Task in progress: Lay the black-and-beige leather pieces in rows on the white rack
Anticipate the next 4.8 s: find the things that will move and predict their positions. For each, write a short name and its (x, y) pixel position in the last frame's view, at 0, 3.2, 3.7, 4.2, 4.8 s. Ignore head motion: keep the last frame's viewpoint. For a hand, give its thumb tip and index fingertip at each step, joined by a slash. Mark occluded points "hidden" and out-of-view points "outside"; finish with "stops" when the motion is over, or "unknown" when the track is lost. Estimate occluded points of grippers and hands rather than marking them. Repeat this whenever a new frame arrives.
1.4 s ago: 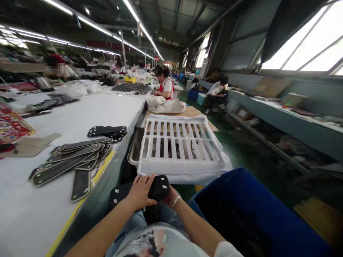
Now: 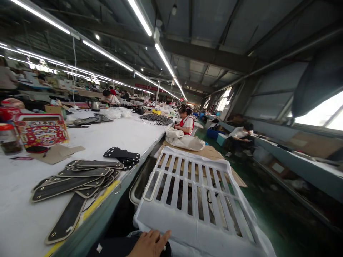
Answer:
black leather bag with beige lining: (129, 248) outside outside outside outside

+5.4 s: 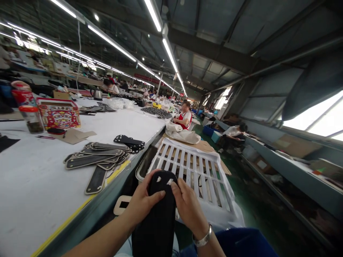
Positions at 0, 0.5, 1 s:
black leather bag with beige lining: (156, 214) (159, 216) (157, 221)
left hand: (165, 193)/(161, 171) (160, 188)/(163, 180) (157, 186)/(158, 181)
right hand: (173, 186)/(175, 194) (174, 185)/(170, 186) (166, 192)/(166, 184)

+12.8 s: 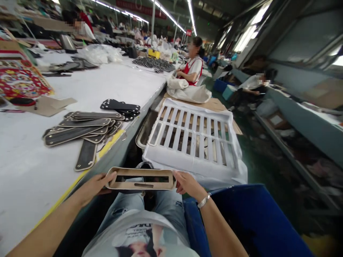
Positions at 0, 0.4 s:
left hand: (116, 173)/(117, 178) (108, 182)/(107, 184)
right hand: (173, 171)/(171, 179) (174, 180)/(174, 183)

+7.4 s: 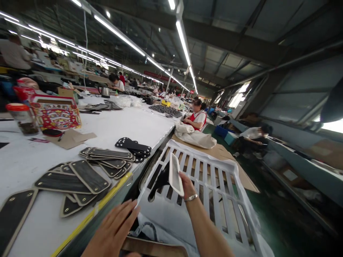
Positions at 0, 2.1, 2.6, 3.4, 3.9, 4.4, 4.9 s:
black leather panel with cream border: (175, 175) (147, 243) outside outside outside outside outside
right hand: (177, 173)/(174, 174) outside/(166, 232) outside/(144, 250) outside/(139, 255) outside/(141, 256) (183, 249)/(178, 236) outside

